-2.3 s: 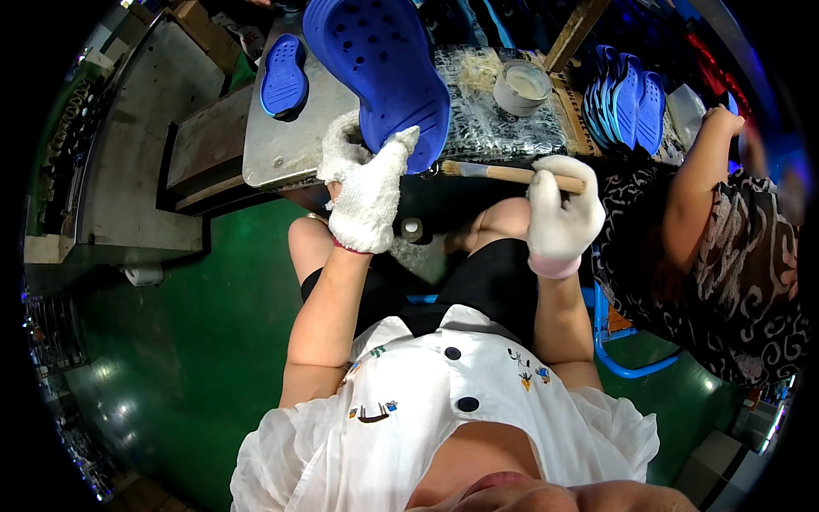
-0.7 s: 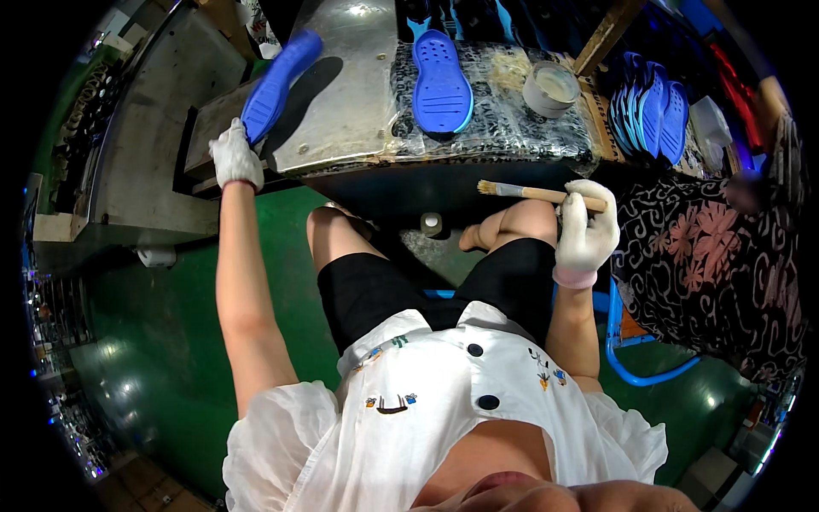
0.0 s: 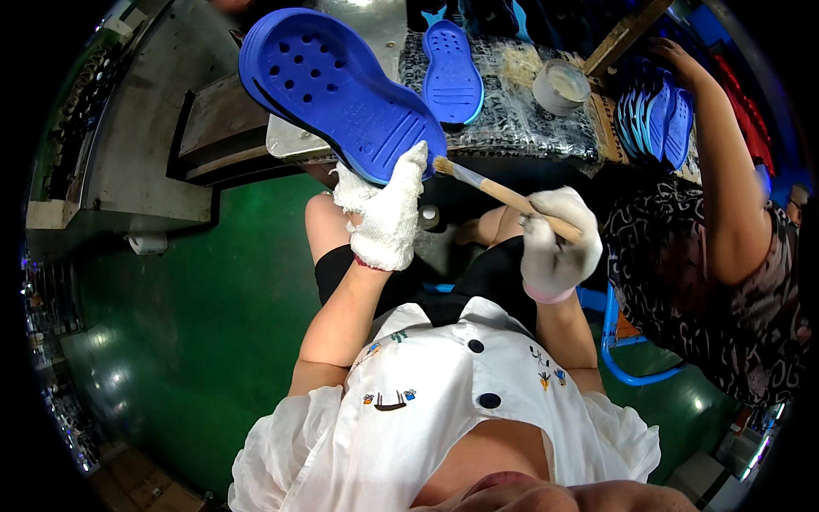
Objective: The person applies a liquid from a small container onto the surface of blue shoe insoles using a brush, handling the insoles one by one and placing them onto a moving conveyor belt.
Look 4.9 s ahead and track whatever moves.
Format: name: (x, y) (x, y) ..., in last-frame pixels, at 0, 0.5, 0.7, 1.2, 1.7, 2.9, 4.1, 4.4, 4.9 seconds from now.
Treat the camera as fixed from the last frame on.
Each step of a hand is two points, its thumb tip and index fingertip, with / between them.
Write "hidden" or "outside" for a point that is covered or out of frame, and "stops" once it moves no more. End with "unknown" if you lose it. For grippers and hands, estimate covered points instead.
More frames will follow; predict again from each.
wooden-handled brush: (507, 197) (526, 197) (508, 202) (539, 198) (501, 167) (531, 144) (572, 150) (586, 163) (584, 161)
blue shoe sole: (343, 97) (346, 98) (350, 97) (338, 100) (316, 132) (401, 115) (433, 80) stops
left hand: (420, 147)/(384, 130) (426, 153)/(392, 134) (428, 154)/(395, 137) (418, 157)/(386, 137) (441, 202)/(415, 167) (393, 141)/(392, 158) (437, 116)/(406, 97) (473, 127)/(467, 91) (488, 166)/(494, 143)
right hand: (524, 215)/(536, 200) (541, 210)/(556, 198) (530, 216)/(543, 203) (564, 215)/(567, 197) (492, 206)/(510, 184) (510, 196)/(532, 181) (546, 203)/(567, 199) (563, 217)/(580, 212) (567, 215)/(582, 202)

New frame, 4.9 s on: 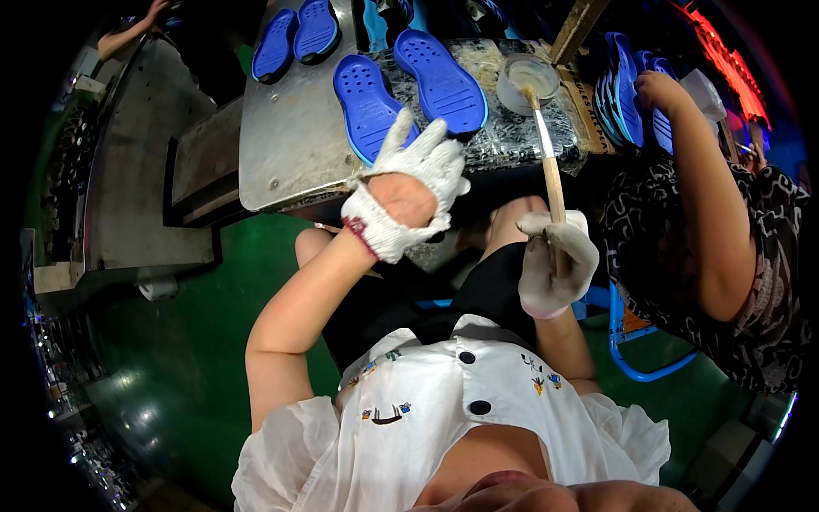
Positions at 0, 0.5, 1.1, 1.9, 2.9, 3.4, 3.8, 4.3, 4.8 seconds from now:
wooden-handled brush: (550, 173) (535, 160) (524, 157) (525, 186) (508, 205) (459, 188) (489, 165) (450, 249) (448, 254)
blue shoe sole: (274, 45) (274, 45) (274, 45) (252, 165) (276, 214) (275, 256) (293, 230) (266, 213) (265, 213)
left hand: (456, 187)/(458, 162) (465, 157)/(464, 125) (323, 69)/(303, 50) (229, 166)/(240, 183) (293, 221)/(247, 219) (313, 276)/(259, 253) (299, 240)/(253, 229) (291, 209)/(251, 209) (307, 211)/(255, 202)
right hand: (540, 235)/(550, 223) (530, 220)/(537, 206) (538, 226)/(547, 201) (557, 224)/(558, 196) (486, 247)/(486, 238) (448, 251)/(455, 215) (456, 228)/(469, 203) (499, 282)/(478, 266) (482, 276)/(466, 272)

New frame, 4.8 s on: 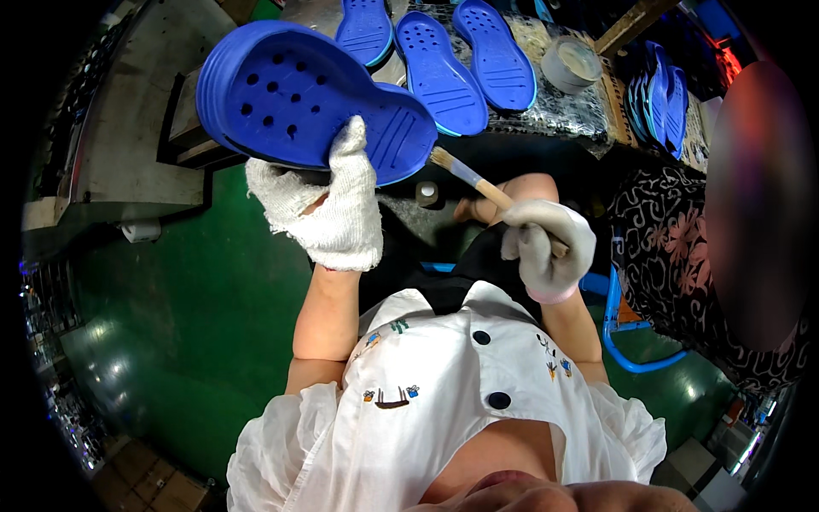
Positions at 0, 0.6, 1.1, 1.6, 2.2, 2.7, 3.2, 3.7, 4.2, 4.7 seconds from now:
wooden-handled brush: (496, 196) (503, 197) (551, 184) (565, 187) (561, 184) (511, 184) (512, 194) (497, 211) (569, 186) (600, 205)
blue shoe sole: (317, 108) (335, 108) (439, 44) (447, 46) stops
blue shoe sole: (365, 26) (365, 26) (365, 26) (363, 22) (253, 75) (260, 99) (303, 101) (301, 110) (393, 30) (501, 43)
left hand: (357, 122)/(297, 103) (369, 125)/(315, 105) (422, 28)/(391, 35) (337, 45)/(295, 49) (233, 111)/(240, 104) (358, 118)/(319, 112) (405, 137)/(370, 126) (403, 135)/(364, 127) (445, 84)/(394, 52) (477, 23)/(456, 13)
right hand: (526, 224)/(514, 216) (533, 218)/(520, 216) (573, 219)/(568, 207) (591, 223)/(586, 206) (590, 211)/(581, 189) (558, 220)/(545, 200) (536, 222)/(536, 215) (523, 225)/(519, 221) (612, 221)/(605, 210) (623, 238)/(624, 225)

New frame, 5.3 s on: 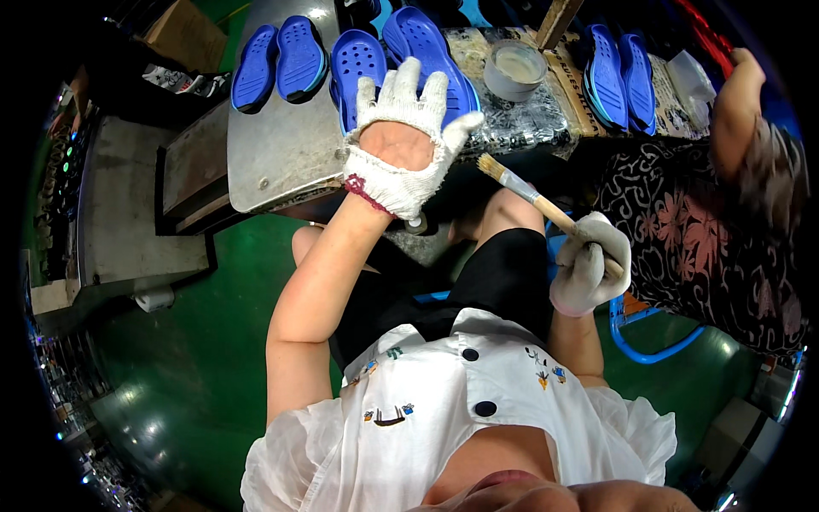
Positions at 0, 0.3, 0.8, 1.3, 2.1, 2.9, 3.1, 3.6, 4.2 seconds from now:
wooden-handled brush: (550, 211) (552, 207) (541, 208) (525, 207) (435, 256) (450, 262) (464, 245) (509, 232) (509, 220)
blue shoe sole: (255, 68) (255, 68) (255, 81) (255, 133) (263, 168) (262, 179) (257, 177) (347, 86) (350, 87)
left hand: (467, 126)/(435, 77) (425, 96)/(416, 69) (271, 124)/(258, 135) (234, 160)/(234, 169) (332, 216)/(287, 222) (339, 217)/(291, 220) (336, 214)/(289, 216) (345, 100)/(304, 86) (314, 72)/(284, 72)
right hand: (588, 241)/(581, 223) (584, 239)/(581, 220) (578, 237)/(572, 219) (560, 248)/(549, 219) (470, 274)/(461, 266) (480, 269)/(471, 265) (495, 251)/(486, 247) (549, 254)/(541, 243) (547, 248)/(541, 234)

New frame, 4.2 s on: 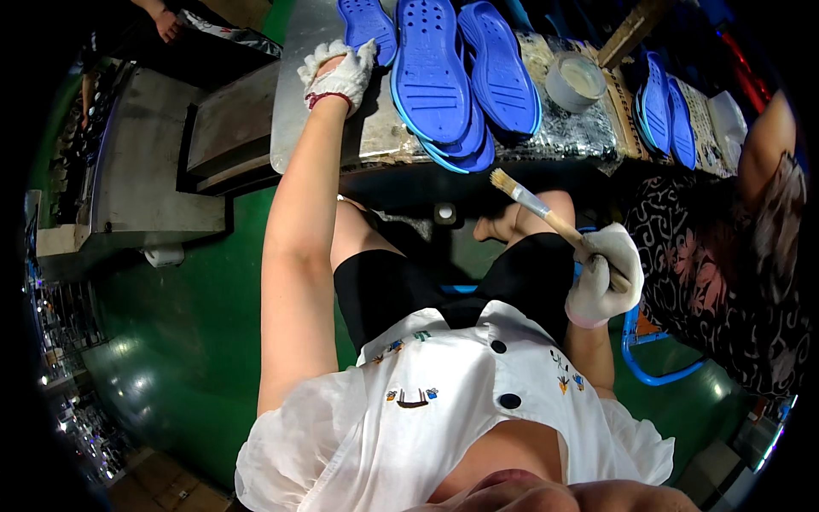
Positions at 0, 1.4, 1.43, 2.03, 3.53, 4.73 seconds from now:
wooden-handled brush: (559, 225) (485, 239) (485, 243) (494, 249) (601, 236) (610, 79)
blue shoe sole: (367, 28) (291, 176) (293, 169) (310, 166) (490, 31) (506, 55)
left hand: (374, 48)/(341, 44) (393, 184)/(377, 187) (396, 185)/(377, 186) (411, 186)/(388, 180) (500, 67)/(454, 28) (331, 123)/(326, 117)
right hand: (589, 257)/(588, 243) (511, 267)/(511, 257) (511, 271)/(510, 261) (526, 260)/(520, 256) (620, 259)/(624, 252) (608, 79)/(611, 75)

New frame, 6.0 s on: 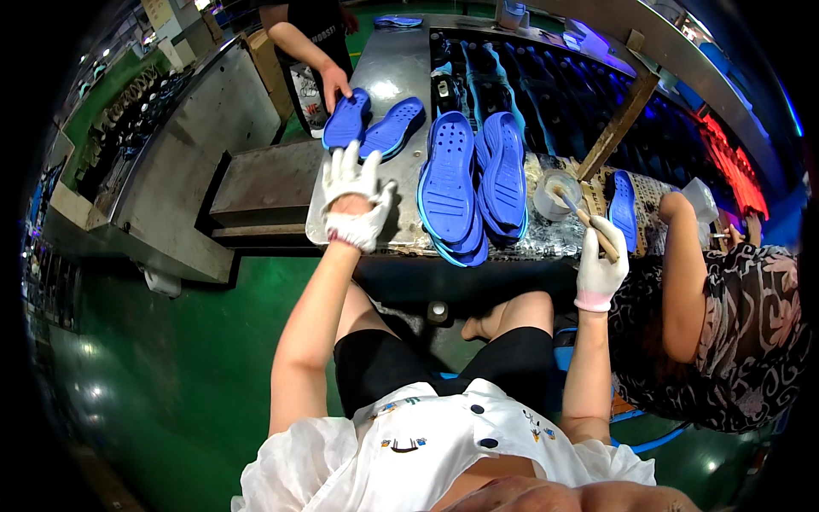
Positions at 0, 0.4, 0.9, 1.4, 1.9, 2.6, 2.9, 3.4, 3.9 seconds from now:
wooden-handled brush: (587, 221) (627, 219) (643, 233) (594, 235) (513, 295) (481, 314) (504, 296) (505, 303) (530, 308)
blue shoe sole: (346, 120) (346, 120) (354, 139) (326, 203) (322, 222) (365, 245) (376, 246) (394, 243) (457, 176)
blue shoe sole: (392, 129) (393, 136) (397, 157) stops
left hand: (388, 186)/(372, 155) (397, 173)/(383, 160) (378, 169)/(364, 174) (316, 198)/(304, 209) (338, 223)/(309, 224) (375, 245)/(344, 231) (382, 248)/(348, 231) (392, 244)/(352, 227) (444, 134)/(424, 133)
right hand: (588, 231)/(593, 221) (629, 240)/(639, 225) (634, 257)/(644, 245) (594, 253)/(603, 243) (526, 307)/(528, 291) (495, 314)/(493, 305) (512, 300)/(510, 290) (519, 308)/(514, 297) (543, 311)/(540, 301)

